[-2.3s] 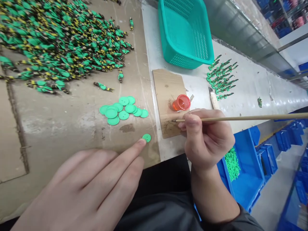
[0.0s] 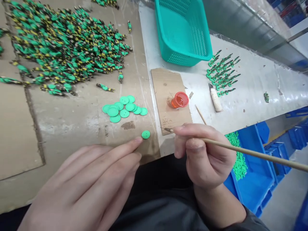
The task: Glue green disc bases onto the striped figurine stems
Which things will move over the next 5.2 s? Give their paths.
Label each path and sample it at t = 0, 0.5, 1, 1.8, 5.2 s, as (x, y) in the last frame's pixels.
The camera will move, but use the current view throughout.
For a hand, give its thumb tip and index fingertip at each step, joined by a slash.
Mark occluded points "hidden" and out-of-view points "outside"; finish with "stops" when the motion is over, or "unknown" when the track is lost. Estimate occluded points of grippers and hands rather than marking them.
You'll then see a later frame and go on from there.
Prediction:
wooden glue applicator stick: hidden (210, 160) (198, 125) (196, 126) (191, 108)
green and yellow striped figurine: hidden (133, 137) (145, 134) (147, 134) (148, 135)
left hand: (139, 165)/(139, 140) (127, 136)/(130, 128) (138, 131)/(145, 135) (141, 136)/(147, 135) (146, 136)/(145, 132)

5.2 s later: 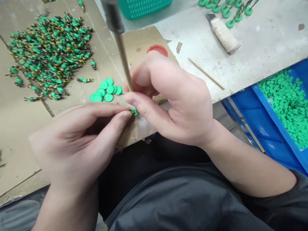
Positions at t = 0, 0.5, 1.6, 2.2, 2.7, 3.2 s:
wooden glue applicator stick: (120, 45) (103, 59) (107, 69) (204, 55) (188, 79) (182, 87)
green disc base: (135, 112) hidden hidden (132, 114) (113, 145) hidden
green and yellow striped figurine: (132, 112) hidden hidden (123, 113) (94, 133) hidden
left hand: (128, 112)/(127, 109) (128, 115)/(124, 106) (129, 115)/(126, 108) (118, 111)/(117, 106) unknown
right hand: (127, 93)/(126, 103) (122, 97)/(120, 109) (115, 101)/(122, 109) (171, 89)/(180, 100) (165, 96)/(180, 105) (174, 90)/(177, 102)

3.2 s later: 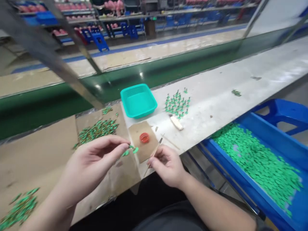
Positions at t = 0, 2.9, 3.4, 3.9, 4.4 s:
wooden glue applicator stick: (153, 156) (116, 155) (135, 164) (138, 160) (127, 181)
green disc base: hidden hidden hidden (124, 167) (117, 167)
right hand: (148, 159)/(152, 162) (113, 162)/(111, 169) (133, 169)/(130, 179) (128, 167)/(129, 171) (104, 195)/(108, 189)

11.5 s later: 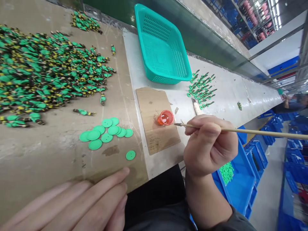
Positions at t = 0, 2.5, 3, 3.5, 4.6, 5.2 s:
wooden glue applicator stick: (243, 131) (183, 165) (189, 156) (195, 148) (203, 149) (175, 155)
right hand: (207, 122)/(190, 126) (144, 160)/(134, 171) (156, 160)/(140, 161) (152, 157)/(141, 162) (139, 166)/(137, 159) (169, 160)/(168, 148)

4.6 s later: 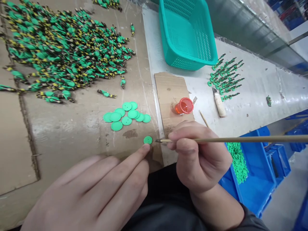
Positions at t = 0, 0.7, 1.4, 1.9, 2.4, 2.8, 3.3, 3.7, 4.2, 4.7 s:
wooden glue applicator stick: (233, 139) (200, 141) (197, 126) (197, 127) (192, 134) (167, 84) (151, 104) (173, 100) (150, 122) (259, 113)
green and yellow striped figurine: hidden (136, 150) (146, 141) (150, 140) (150, 141) (149, 140) (151, 141) (152, 142) (150, 141) (149, 141)
left hand: (136, 183)/(150, 168) (126, 155)/(127, 147) (139, 141)/(146, 138) (144, 143)/(151, 140) (144, 149)/(150, 145) (143, 146)/(149, 140) (138, 147)/(142, 139) (145, 146)/(153, 143) (142, 146)/(150, 146) (142, 144)/(149, 141)
right hand: (158, 149)/(155, 142) (191, 146)/(195, 132) (185, 146)/(189, 139) (189, 145)/(190, 140) (187, 148)/(186, 147) (168, 128)/(158, 139) (166, 137)/(156, 147) (174, 142)/(162, 137) (166, 146)/(158, 157) (212, 139)/(215, 140)

